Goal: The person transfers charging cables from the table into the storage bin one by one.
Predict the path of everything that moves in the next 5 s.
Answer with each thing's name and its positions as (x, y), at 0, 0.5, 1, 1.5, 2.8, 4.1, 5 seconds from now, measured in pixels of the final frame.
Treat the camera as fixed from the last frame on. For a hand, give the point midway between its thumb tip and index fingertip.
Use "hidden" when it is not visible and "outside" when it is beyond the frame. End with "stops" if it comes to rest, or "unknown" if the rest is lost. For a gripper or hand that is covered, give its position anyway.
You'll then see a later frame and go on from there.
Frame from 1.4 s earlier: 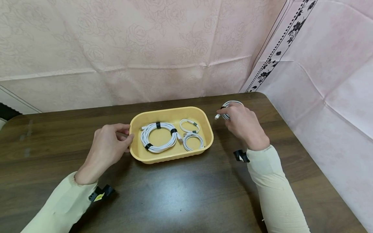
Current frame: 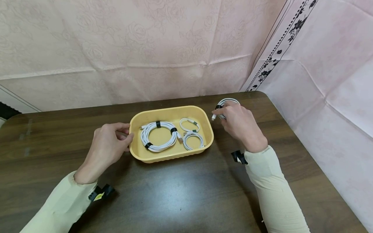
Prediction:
coiled white charging cable with black strap: (228, 108) (226, 108) (224, 108) (222, 107) (217, 107) (206, 108) (200, 106)
right hand: (218, 115) (217, 115) (215, 115) (213, 115) (207, 115) (196, 116) (192, 116)

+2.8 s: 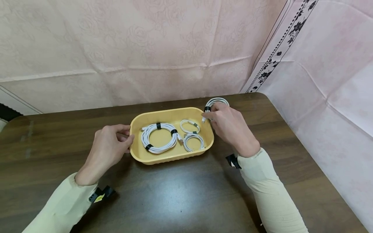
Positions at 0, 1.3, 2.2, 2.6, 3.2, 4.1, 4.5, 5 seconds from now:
coiled white charging cable with black strap: (217, 109) (206, 110) (200, 108) (199, 108) (196, 109) (192, 110) (190, 111) (189, 112)
right hand: (207, 117) (196, 118) (192, 117) (190, 116) (187, 116) (183, 119) stops

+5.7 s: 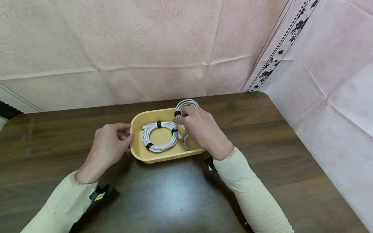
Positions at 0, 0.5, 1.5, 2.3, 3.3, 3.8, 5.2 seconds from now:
coiled white charging cable with black strap: (187, 111) (184, 113) (179, 116) (175, 117) (171, 118) (168, 119) (163, 122)
right hand: (179, 120) (177, 122) (172, 127) (167, 129) (165, 130) (161, 131) (155, 135)

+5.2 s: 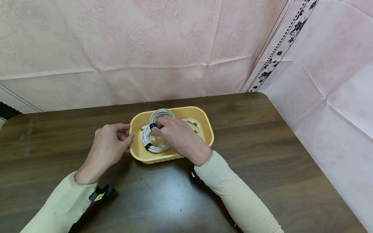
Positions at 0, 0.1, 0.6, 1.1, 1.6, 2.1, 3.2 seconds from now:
coiled white charging cable with black strap: (162, 122) (161, 122) (159, 126) (159, 128) (159, 129) (159, 130) hidden
right hand: (155, 136) (154, 136) (152, 140) (152, 141) stops

